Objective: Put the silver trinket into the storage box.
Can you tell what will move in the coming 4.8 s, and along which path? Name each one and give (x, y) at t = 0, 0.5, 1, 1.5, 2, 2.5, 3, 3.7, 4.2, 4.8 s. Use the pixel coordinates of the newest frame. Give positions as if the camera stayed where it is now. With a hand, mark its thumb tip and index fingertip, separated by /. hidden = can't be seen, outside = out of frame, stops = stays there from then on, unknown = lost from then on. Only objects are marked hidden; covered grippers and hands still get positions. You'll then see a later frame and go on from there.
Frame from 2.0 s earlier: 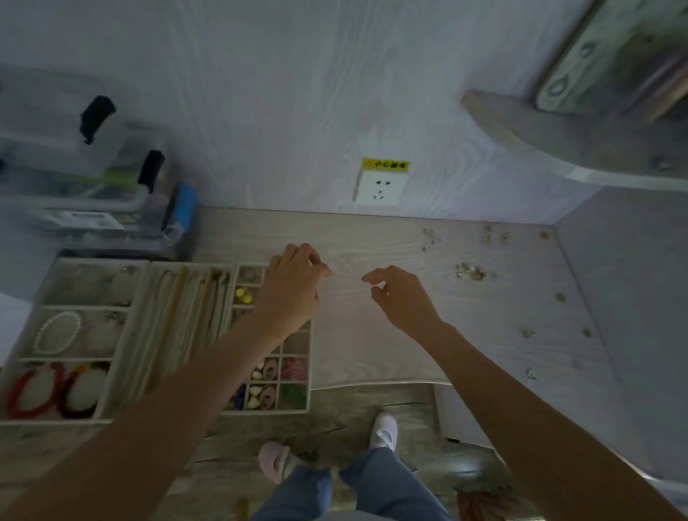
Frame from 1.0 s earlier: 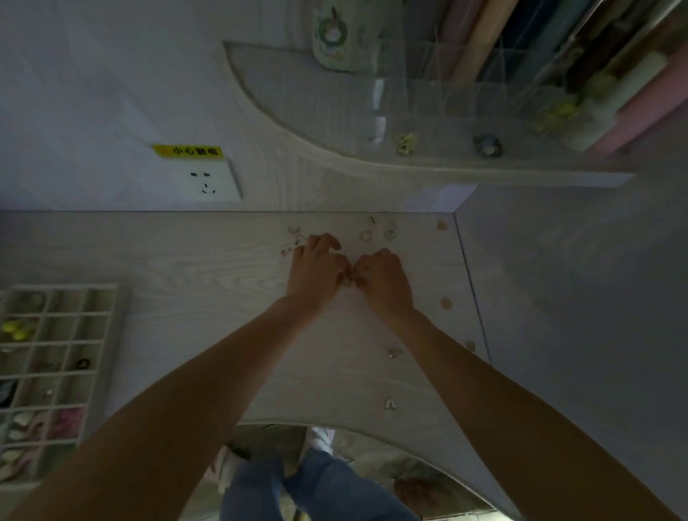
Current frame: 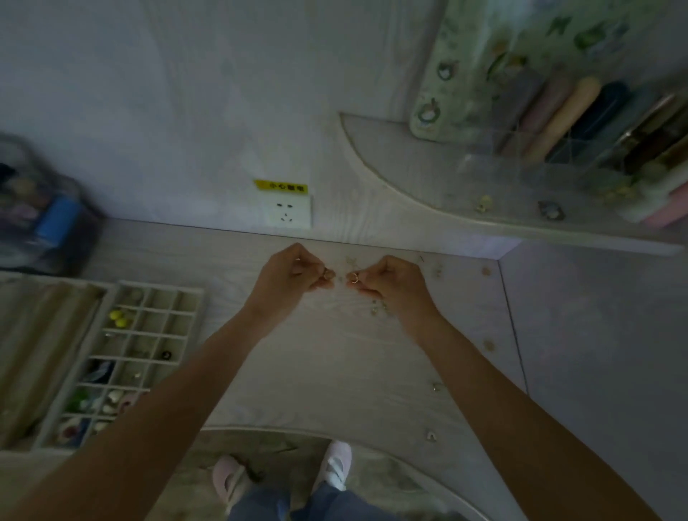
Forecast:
small metal hoop earring: (327, 275) (141, 283) (158, 290) hidden hidden hidden hidden (169, 298) stops
small metal hoop earring: (354, 278) (189, 291) (163, 310) (172, 307) (172, 307) (174, 310) (189, 318) (185, 317) (183, 320) (181, 311)
left hand: (320, 267)/(320, 271) (123, 281)/(122, 281) (142, 283)/(127, 287) (165, 289)/(137, 296) (154, 283)/(152, 286) (153, 298)/(154, 290) (161, 306)/(155, 299) (152, 300)/(146, 296) (139, 300)/(141, 289) (155, 295)/(164, 286)
right hand: (360, 278)/(367, 280) (182, 286)/(181, 281) (154, 304)/(157, 298) (167, 300)/(164, 296) (167, 300)/(162, 297) (171, 304)/(165, 299) (187, 310)/(179, 307) (182, 310)/(178, 314) (179, 311)/(178, 315) (173, 313)/(172, 312)

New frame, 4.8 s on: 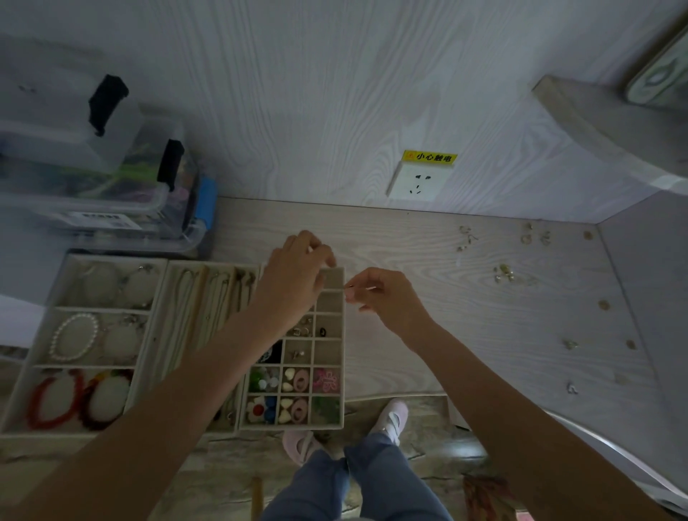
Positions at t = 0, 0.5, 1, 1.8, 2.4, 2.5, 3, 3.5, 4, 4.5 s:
small metal hoop earring: (346, 289) (314, 307) (300, 287) (302, 276) (305, 275) (304, 274) (301, 275) (308, 278) stops
left hand: (320, 274)/(329, 264) (311, 310)/(316, 300) (297, 297)/(299, 285) (296, 282)/(295, 274) (297, 268)/(296, 269) (296, 267)/(295, 268) (297, 264)/(291, 263) (286, 269)/(298, 261) (288, 275)/(303, 267) (289, 279)/(305, 269)
right hand: (345, 291)/(346, 290) (320, 307)/(311, 304) (301, 291)/(295, 293) (307, 272)/(304, 273) (320, 266)/(320, 266) (318, 269)/(317, 271) (315, 268)/(313, 267) (325, 272)/(319, 277) (321, 271)/(317, 273) (317, 274)/(311, 276)

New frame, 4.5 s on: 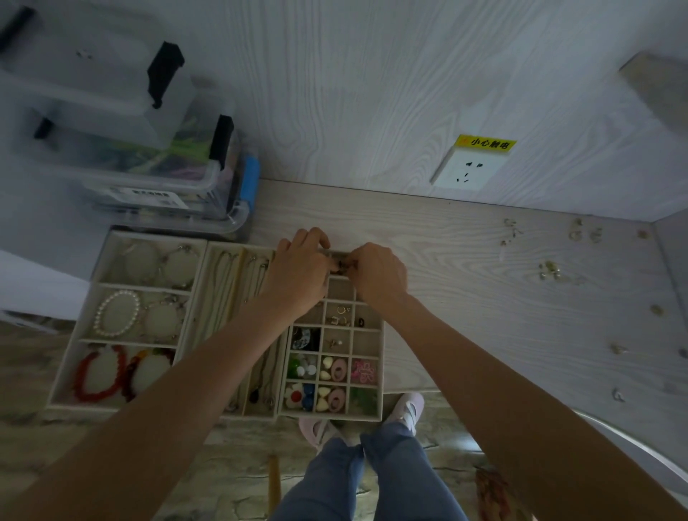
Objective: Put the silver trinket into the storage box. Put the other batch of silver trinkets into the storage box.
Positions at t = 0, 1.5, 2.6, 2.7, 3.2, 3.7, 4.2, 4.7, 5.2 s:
tiny silver earring: (504, 242) (504, 242) (372, 278) (356, 283) (293, 309) hidden hidden hidden hidden
tiny silver earring: (516, 232) hidden (411, 278) (378, 283) (326, 305) (324, 310) (312, 306) hidden hidden
left hand: (329, 266)/(345, 256) (507, 252)/(488, 236) (381, 287)/(380, 287) (350, 289)/(351, 288) (290, 315)/(293, 313) (304, 311)/(307, 313) (296, 319)/(308, 312) (281, 322)/(306, 314) (276, 320)/(305, 307)
right hand: (356, 262)/(349, 264) (540, 250)/(518, 224) (413, 279)/(411, 283) (385, 280)/(380, 283) (329, 298)/(327, 303) (328, 302)/(328, 305) (323, 298)/(315, 298) (337, 298)/(322, 293) (332, 316)/(310, 301)

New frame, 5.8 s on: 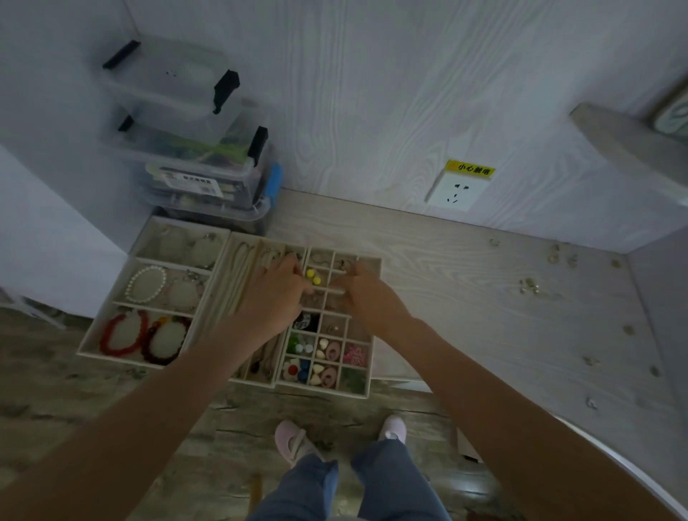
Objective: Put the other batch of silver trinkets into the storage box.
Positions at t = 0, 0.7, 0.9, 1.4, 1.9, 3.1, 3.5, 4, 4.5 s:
silver pearl stud earring: (529, 283) (529, 283) (529, 283) (533, 282) (528, 267) (425, 253) (347, 272) (330, 302) (333, 313)
silver pearl stud earring: (535, 289) (535, 289) (535, 289) (539, 286) (534, 285) (441, 250) (357, 272) (341, 301) (338, 312)
left hand: (297, 294)/(315, 282) (484, 280)/(501, 257) (518, 280)/(530, 264) (531, 275)/(534, 271) (529, 267)/(532, 268) (423, 257)/(432, 256) (351, 271)/(349, 274) (332, 307)/(326, 307) (337, 311)/(334, 310)
right hand: (343, 293)/(332, 281) (557, 306)/(555, 278) (554, 304)/(566, 276) (533, 286)/(537, 284) (536, 289)/(532, 288) (441, 255)/(446, 246) (357, 278)/(360, 275) (332, 310)/(336, 302) (341, 316)/(337, 311)

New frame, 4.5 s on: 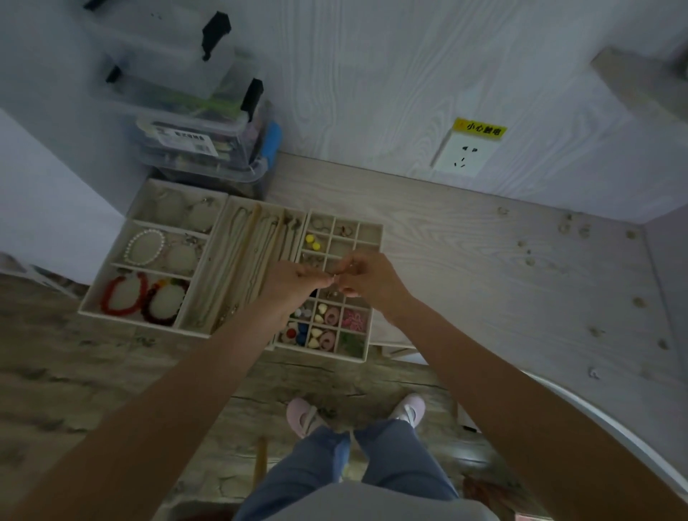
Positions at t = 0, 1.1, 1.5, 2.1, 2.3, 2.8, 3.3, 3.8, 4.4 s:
silver pearl stud earring: (331, 278) (314, 280) (314, 284) (323, 287) hidden hidden hidden hidden (334, 293)
left hand: (336, 276)/(332, 276) (311, 279)/(315, 273) (312, 281)/(315, 274) (313, 287)/(328, 279) (316, 291)/(327, 279) (317, 286)/(333, 279) (313, 280)/(329, 278) (316, 283)/(319, 295) (329, 282)/(326, 288)

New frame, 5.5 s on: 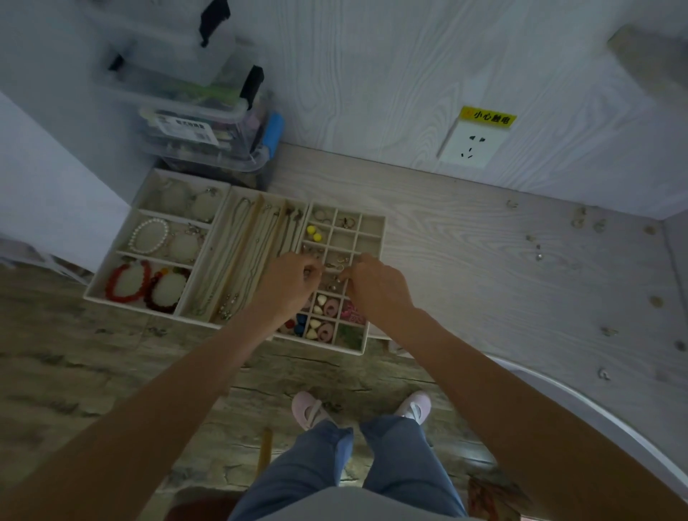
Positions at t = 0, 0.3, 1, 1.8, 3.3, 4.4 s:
left hand: (317, 263)/(323, 264) (296, 262)/(317, 268) (332, 265)/(334, 259) (340, 233)/(347, 230) (336, 251)/(336, 248) (334, 246)/(332, 246)
right hand: (354, 278)/(340, 272) (350, 277)/(340, 274) (339, 268)/(329, 259) (342, 240)/(343, 237) (342, 246)/(339, 249) (361, 250)/(348, 246)

